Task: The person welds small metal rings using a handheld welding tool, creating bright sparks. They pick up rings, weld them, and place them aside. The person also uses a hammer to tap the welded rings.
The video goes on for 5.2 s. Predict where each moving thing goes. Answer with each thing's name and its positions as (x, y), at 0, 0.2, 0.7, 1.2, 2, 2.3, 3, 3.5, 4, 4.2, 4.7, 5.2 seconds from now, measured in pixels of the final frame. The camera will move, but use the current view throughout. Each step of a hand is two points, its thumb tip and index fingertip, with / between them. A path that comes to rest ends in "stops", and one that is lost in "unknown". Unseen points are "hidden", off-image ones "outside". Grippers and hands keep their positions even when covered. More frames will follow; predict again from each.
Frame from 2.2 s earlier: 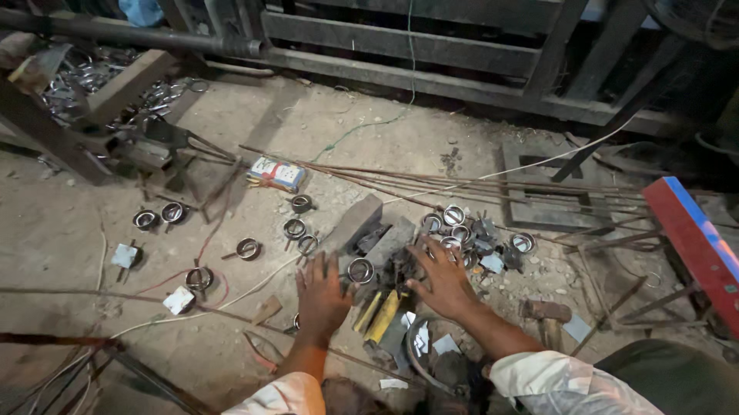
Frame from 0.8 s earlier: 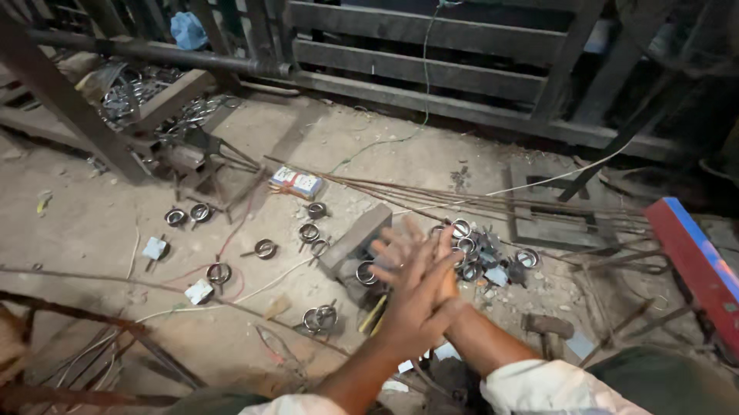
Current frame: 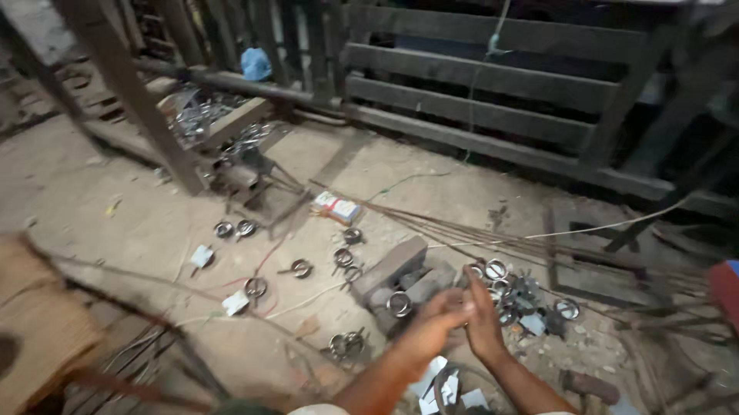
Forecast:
yellow and black welding electrode holder: hidden hidden (535, 383) (537, 402) (540, 307) (520, 311) (500, 319) (503, 319) (508, 319) (505, 323) stops
left hand: (463, 309)/(463, 297) (409, 290)/(407, 277) (378, 294)/(378, 281) (379, 289)/(375, 277) (376, 296)/(372, 286) (392, 297)/(389, 287) (408, 306)/(402, 288) (406, 308)/(408, 285) (400, 304)/(408, 288) (403, 305)/(409, 286) (407, 300)/(412, 289) (410, 300)/(412, 289)
right hand: (465, 295)/(467, 268) (449, 309)/(464, 286) (506, 370)/(529, 367) (522, 390)/(535, 408) (538, 307)/(541, 311) (516, 302)/(513, 308) (479, 319)/(494, 318) (484, 324)/(496, 318) (487, 326)/(498, 316) (486, 329)/(497, 324) (484, 330)/(494, 327) (486, 329)/(497, 322)

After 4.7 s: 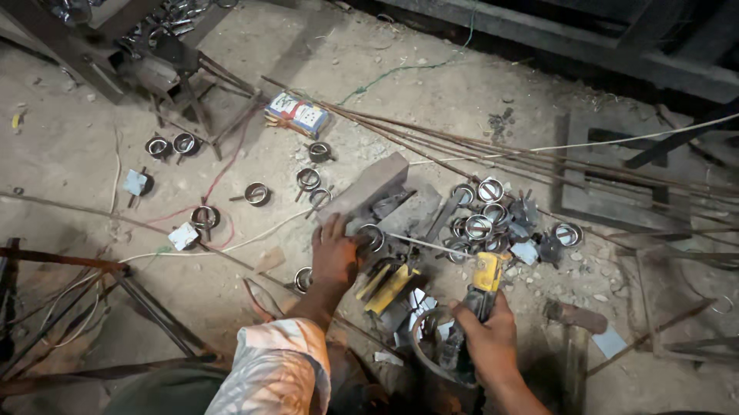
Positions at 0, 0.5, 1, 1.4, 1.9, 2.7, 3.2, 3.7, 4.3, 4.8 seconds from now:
yellow and black welding electrode holder: (479, 299) (479, 298) (480, 297) (485, 295) (481, 295) (490, 289) (478, 291) (477, 291) (481, 286) (483, 284)
left hand: (363, 255)/(370, 240) (367, 254)/(370, 240) (368, 248)/(359, 230) (370, 254)/(364, 238) (368, 252)/(365, 238) (374, 252)/(373, 229) (372, 250)/(372, 232) (370, 251)/(372, 229) (368, 255)/(363, 215) (373, 255)/(353, 213)
right hand: (454, 304)/(467, 299) (457, 305)/(471, 292) (463, 311)/(473, 294) (462, 304)/(475, 290) (458, 303)/(470, 286) (461, 295)/(487, 283) (449, 298)/(473, 288) (450, 298)/(472, 284) (452, 291)/(477, 277) (454, 291)/(480, 277)

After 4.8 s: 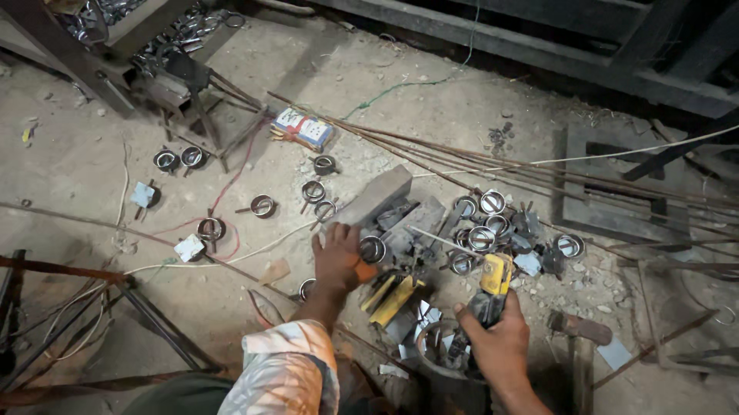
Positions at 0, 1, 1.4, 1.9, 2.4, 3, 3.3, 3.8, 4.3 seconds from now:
left hand: (378, 271)/(359, 229) (383, 265)/(359, 233) (377, 269)/(359, 235) (374, 251)/(365, 224) (376, 261)/(371, 217) (379, 272)/(369, 233) (382, 271)/(386, 263) (386, 276)/(393, 239) (387, 265)/(376, 217)

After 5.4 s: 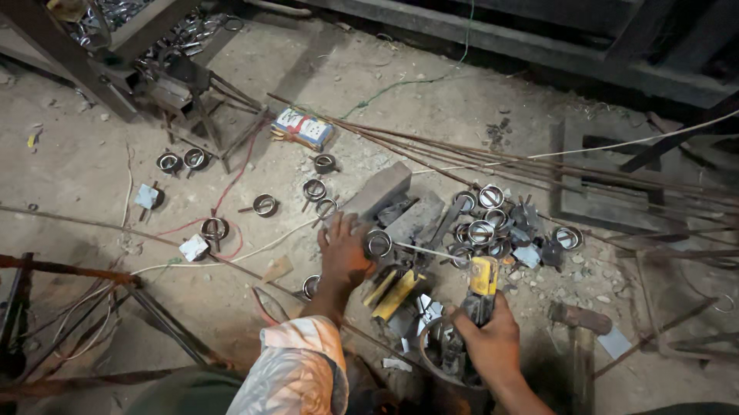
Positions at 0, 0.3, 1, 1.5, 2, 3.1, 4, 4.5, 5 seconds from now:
yellow and black welding electrode holder: (479, 302) (480, 302) (489, 299) (474, 303) (478, 302) (486, 299) (481, 299) (478, 299) (498, 296)
left hand: (371, 265)/(369, 226) (376, 260)/(372, 227) (374, 260)/(371, 230) (377, 258)/(372, 216) (371, 259)/(371, 212) (379, 259)/(368, 212) (373, 243)/(368, 206) (382, 252)/(369, 208) (375, 248)/(367, 209)
right hand: (453, 307)/(473, 303) (452, 309)/(472, 304) (462, 304)/(481, 296) (451, 311)/(470, 303) (455, 309)/(471, 302) (462, 302)/(477, 296) (461, 307)/(471, 294) (457, 307)/(470, 298) (473, 298)/(490, 283)

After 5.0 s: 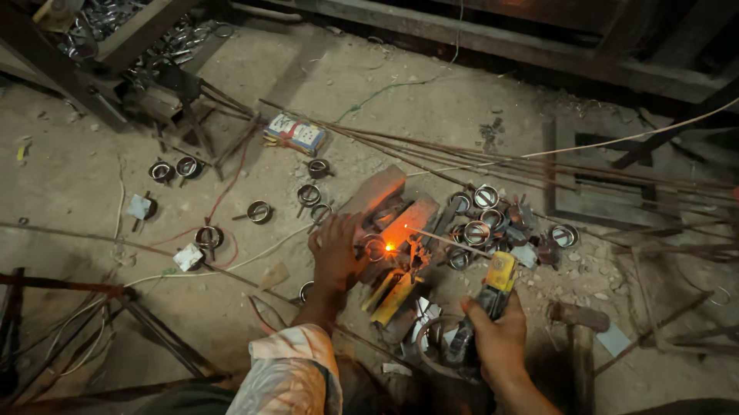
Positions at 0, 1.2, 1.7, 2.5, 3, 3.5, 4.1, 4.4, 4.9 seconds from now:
yellow and black welding electrode holder: (491, 297) (486, 300) (495, 295) (489, 293) (496, 300) (491, 287) (502, 294) stops
small steel ring with pin: (373, 248) (370, 248) (372, 245) (331, 304) stops
left hand: (366, 253)/(357, 214) (352, 254)/(350, 215) (372, 263)/(369, 226) (290, 203)/(268, 196) (291, 255)/(280, 242) (297, 245)/(290, 237) (302, 233)/(303, 228) (305, 226)/(305, 229) (309, 226)/(302, 215)
right hand: (466, 301)/(483, 285) (462, 300)/(474, 298) (473, 296)/(486, 293) (469, 290)/(482, 287) (472, 296)/(486, 287) (470, 288)/(484, 283) (475, 303)/(490, 289) (478, 304)/(494, 292) (478, 305)/(495, 293)

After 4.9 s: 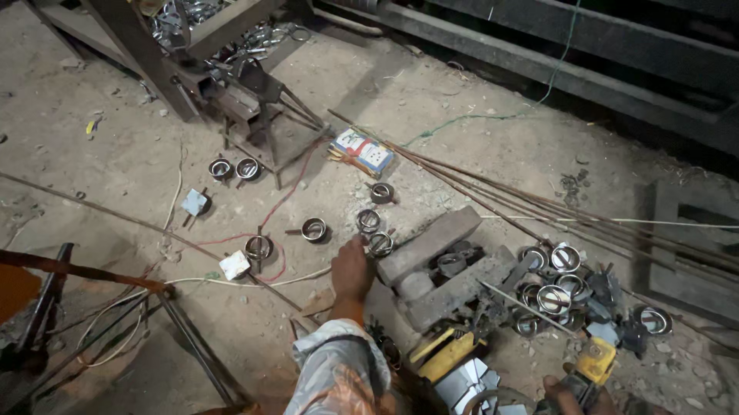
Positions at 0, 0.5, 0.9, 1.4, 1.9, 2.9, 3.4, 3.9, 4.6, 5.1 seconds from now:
yellow and black welding electrode holder: (583, 383) (582, 380) (587, 377) (615, 400) (605, 391) (598, 395) (599, 398) (594, 398) (584, 395) (583, 397)
small steel ring with pin: (380, 244) (379, 243) (386, 232) (434, 293) stops
left hand: (370, 257)/(365, 243) (367, 256)/(369, 251) (377, 242)/(378, 240) (409, 299)/(423, 295) (412, 296)/(418, 276) (429, 322)/(430, 276) (410, 293)/(417, 289) (414, 298)/(419, 290) (413, 294)/(420, 286) (414, 292)/(424, 285)
right hand: (548, 385)/(567, 373) (550, 383)/(570, 370) (556, 375)/(576, 372) (581, 386)/(603, 377) (570, 378)/(590, 375) (563, 386)/(580, 384) (565, 387)/(585, 382) (561, 388)/(582, 384) (553, 391)/(570, 388) (550, 394)/(569, 389)

